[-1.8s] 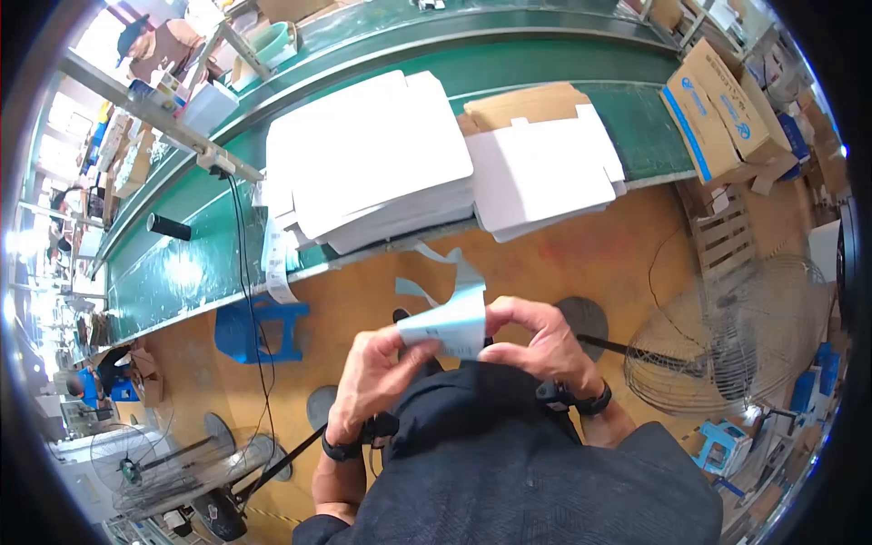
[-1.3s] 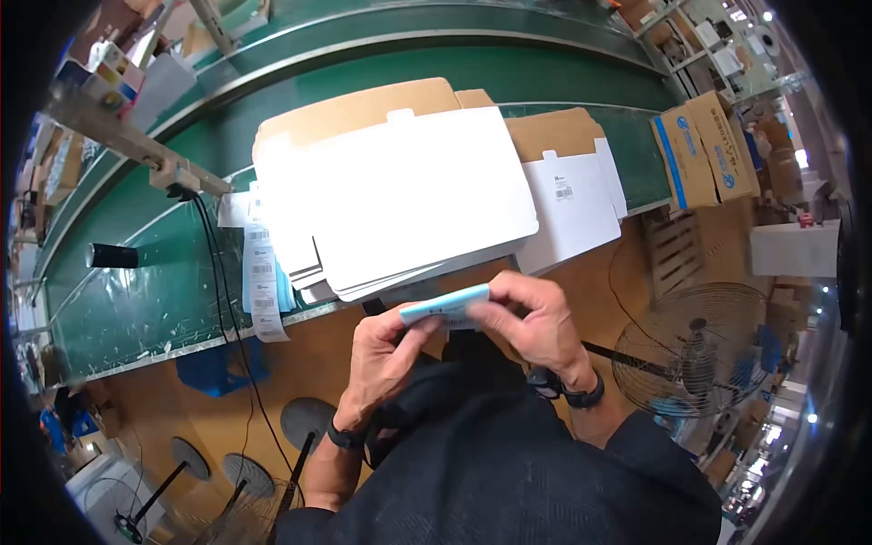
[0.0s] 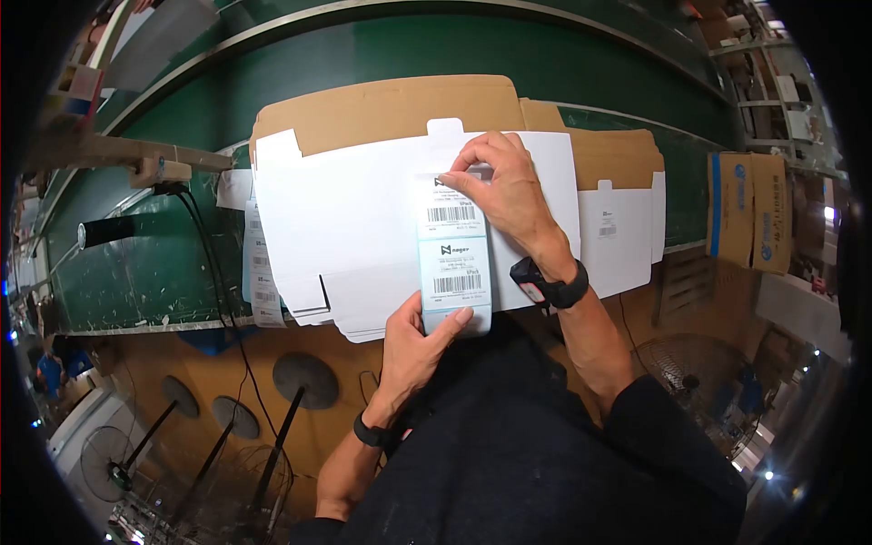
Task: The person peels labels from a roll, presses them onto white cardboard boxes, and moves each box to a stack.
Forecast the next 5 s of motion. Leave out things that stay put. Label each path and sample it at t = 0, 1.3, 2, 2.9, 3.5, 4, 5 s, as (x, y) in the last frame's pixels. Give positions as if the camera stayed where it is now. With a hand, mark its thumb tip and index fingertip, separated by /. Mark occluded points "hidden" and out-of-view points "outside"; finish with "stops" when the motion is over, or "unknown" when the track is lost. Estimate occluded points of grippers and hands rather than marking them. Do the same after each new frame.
blue-backed strip of barcode labels: (455, 279) (500, 368) (470, 252) (368, 310) (556, 333) (573, 296) (587, 354)
flat white cardboard box: (416, 211) (416, 211) (416, 211) (456, 210) (584, 208) (586, 210) (621, 214)
white barcode label: (450, 204) (444, 199) hidden (468, 224) (619, 211) (620, 214) (636, 209)
left hand: (462, 304)/(461, 296) (441, 359)/(455, 342) (445, 276)/(452, 238) (368, 338)/(359, 271) (548, 336)/(536, 329) (564, 307)/(546, 297) (560, 385)/(556, 369)
right hand: (448, 182)/(460, 176) (436, 231)/(455, 150) (494, 210)/(545, 147) (590, 215)/(599, 200) (661, 210)/(664, 204) (657, 209)/(658, 206) (630, 372)/(621, 310)

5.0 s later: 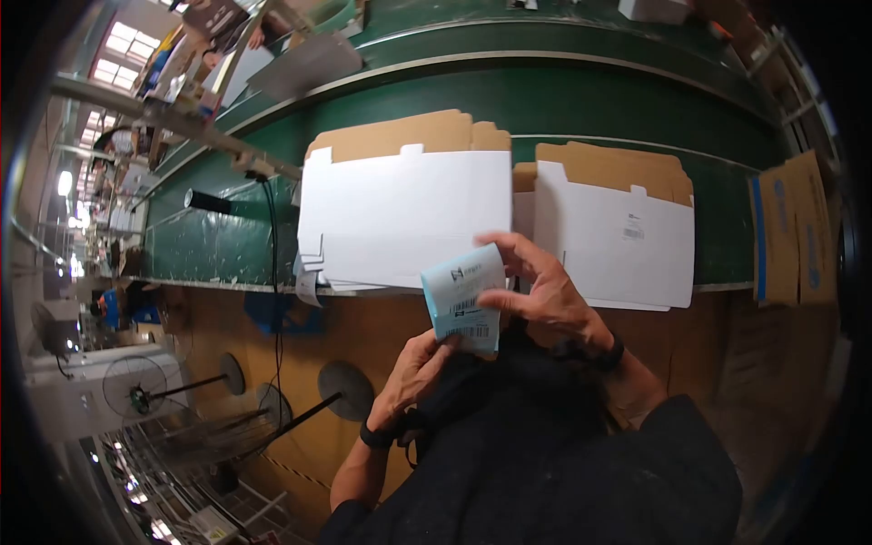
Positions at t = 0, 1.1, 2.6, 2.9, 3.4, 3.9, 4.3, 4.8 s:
blue-backed strip of barcode labels: (465, 300) (358, 264) (381, 243) (381, 243) (381, 245) (382, 246) (386, 250) (392, 285)
white barcode label: hidden (356, 238) (393, 195) stops
left hand: (455, 342)/(465, 335) (365, 278)/(376, 267) (375, 255)/(393, 266) (375, 253)/(393, 264) (375, 252)/(394, 264) (375, 252)/(394, 264) (379, 259)/(398, 273) (368, 312)/(373, 308)
right hand: (480, 306)/(476, 244) (359, 230)/(360, 217) (389, 181)/(399, 179) (390, 180)/(400, 178) (391, 180)/(400, 178) (391, 179)/(402, 177) (391, 177)/(404, 176) (383, 200)/(408, 160)

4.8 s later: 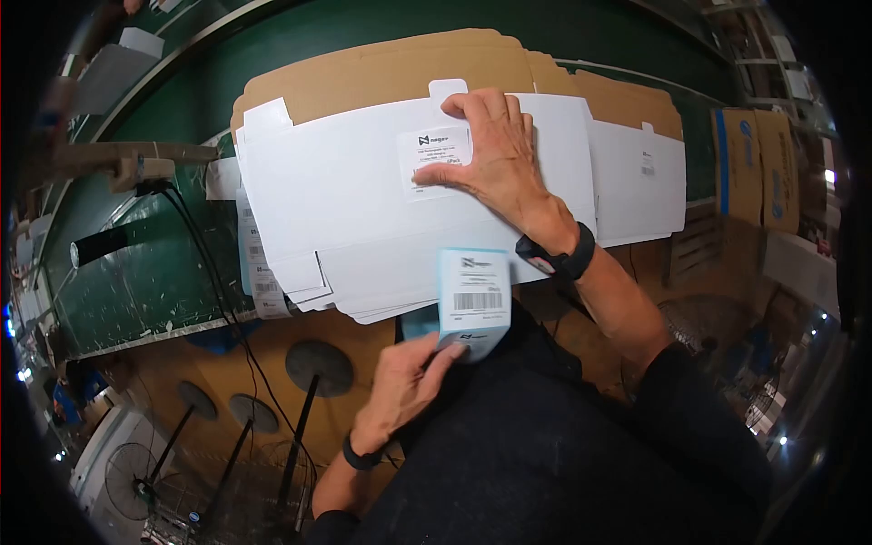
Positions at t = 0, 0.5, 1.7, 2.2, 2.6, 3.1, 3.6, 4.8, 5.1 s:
blue-backed strip of barcode labels: (473, 302) (458, 254) (396, 279) (384, 302) (429, 339) (576, 324) (612, 251) (462, 355) (457, 295)
flat white cardboard box: (416, 184) (416, 184) (454, 180) (611, 165) (599, 161) (599, 159) (599, 156) (634, 163) (634, 163)
white barcode label: (436, 163) (438, 158) (438, 165) (625, 162) (603, 150) (605, 146) (604, 144) (641, 159) (641, 159)
white barcode label: hidden hidden hidden hidden hidden hidden hidden (458, 337) (452, 211)
left hand: (460, 354)/(455, 342) (441, 295)/(429, 279) (383, 325)/(389, 305) (401, 340)/(396, 317) (452, 365)/(444, 348) (582, 359)/(576, 338) (611, 278)/(611, 261) (438, 323)/(444, 327) (459, 328)/(464, 310)
right hand: (420, 177)/(452, 107) (458, 158)/(502, 69) (603, 189)/(615, 155) (686, 195)/(689, 185) (667, 159)/(674, 146) (667, 156)/(683, 151) (671, 154)/(673, 149) (473, 328)/(473, 316) (450, 191)/(465, 178)

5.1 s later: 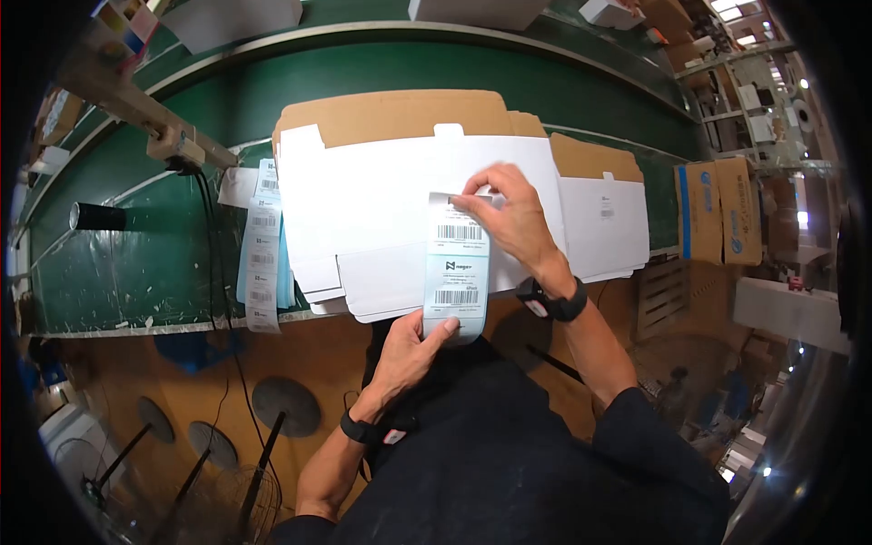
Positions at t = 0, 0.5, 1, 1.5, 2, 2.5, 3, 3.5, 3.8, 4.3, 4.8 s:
blue-backed strip of barcode labels: (456, 292) (458, 264) (456, 259) (475, 317) (484, 258) (427, 226) (477, 263) (381, 287) (400, 324) (524, 324) (467, 315)
flat white cardboard box: (416, 204) (416, 204) (416, 204) (416, 204) (416, 204) (412, 194) (421, 197) (498, 198) (582, 224) (599, 218) (599, 218)
white barcode label: (458, 222) (443, 189) (438, 185) (441, 184) (441, 181) (439, 183) (438, 184) (504, 187) (601, 218) stops
left hand: (456, 323)/(458, 313) (460, 284)/(465, 285) (456, 279)/(464, 279) (461, 361)/(459, 352) (444, 293)/(446, 279) (408, 253)/(399, 233) (449, 292)/(451, 271) (381, 331)/(373, 300) (416, 362)/(412, 350) (522, 361)/(525, 348) (448, 320)/(450, 306)
right hand: (458, 205)/(470, 197) (441, 169)/(451, 165) (436, 162)/(448, 162) (432, 203)/(453, 135) (456, 182)/(489, 121) (507, 205)/(560, 172) (510, 205)/(559, 183) (614, 206)/(612, 197) (656, 232)/(660, 228) (617, 255)/(587, 228) (474, 320)/(468, 299)

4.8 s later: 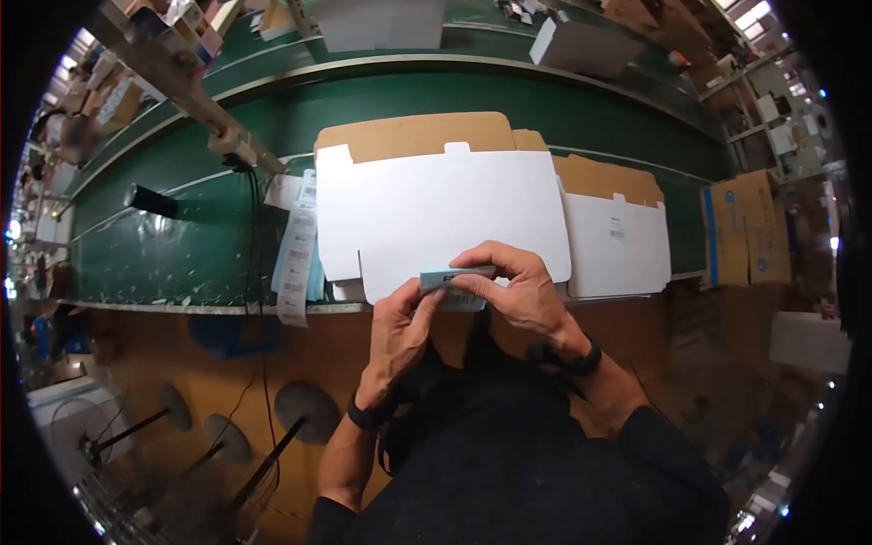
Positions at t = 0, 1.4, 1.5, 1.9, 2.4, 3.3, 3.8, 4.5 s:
blue-backed strip of barcode labels: (455, 286) (455, 256) (456, 257) (490, 312) (485, 264) (471, 269) (445, 315) (449, 349)
flat white cardboard box: (440, 211) (440, 211) (440, 211) (440, 211) (440, 211) (436, 213) (444, 204) (596, 240)
white barcode label: hidden (446, 193) (446, 194) (447, 194) (448, 192) (452, 200) (445, 198) (614, 232)
left hand: (439, 291)/(444, 281) (450, 270)/(461, 274) (450, 272)/(461, 278) (462, 352)/(464, 351) (449, 284)/(443, 277) (444, 284)/(442, 273) (412, 340)/(408, 336) (458, 384)/(456, 369)
right hand: (458, 287)/(454, 268) (445, 178)/(452, 177) (444, 180)/(452, 174) (439, 209)/(456, 157) (460, 219)/(483, 149) (508, 212)/(559, 184) (545, 197)/(560, 186) (664, 248)/(671, 239)

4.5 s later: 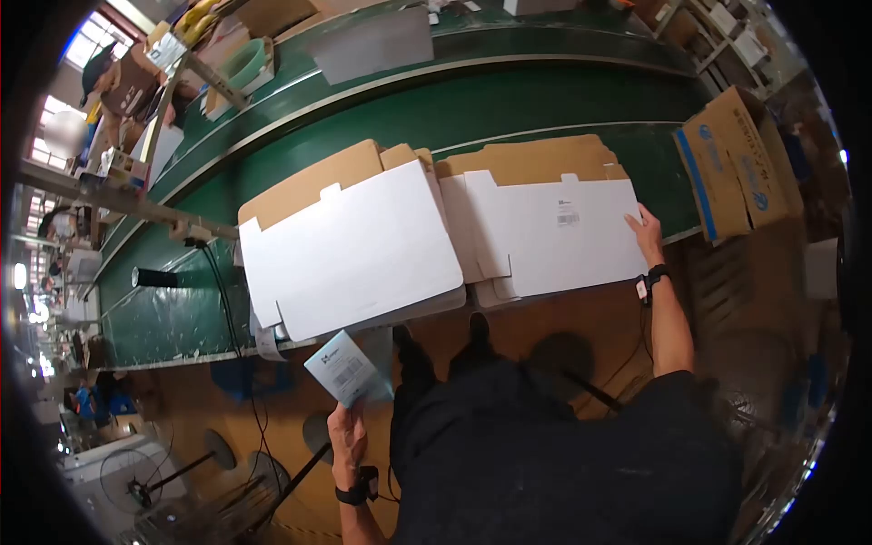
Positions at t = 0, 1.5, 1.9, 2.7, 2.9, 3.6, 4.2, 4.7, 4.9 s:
blue-backed strip of barcode labels: (347, 371) (340, 307) (341, 294) (350, 295) (379, 334) (373, 294) (318, 307) (306, 319) (336, 330)
flat white cardboard box: (349, 245) (349, 245) (349, 245) (349, 245) (349, 245) (349, 245) (344, 242) (545, 221) (551, 223)
white barcode label: hidden (329, 256) (329, 236) (329, 236) (330, 235) (326, 233) (322, 235) (566, 210) (571, 211)
left hand: (359, 402)/(358, 389) (338, 326)/(358, 329) (330, 305)/(354, 308) (340, 313)/(364, 321) (361, 356)/(373, 362) (363, 291)/(360, 284) (299, 321)/(303, 312) (300, 345)/(301, 331) (325, 352)/(325, 337)
right hand: (628, 215)/(637, 202) (326, 243)/(330, 234) (323, 223)/(329, 218) (323, 224)/(329, 207) (326, 243)/(327, 193) (358, 268)/(347, 192) (384, 221)/(419, 197) (629, 214)/(637, 211) (631, 210)/(641, 209)

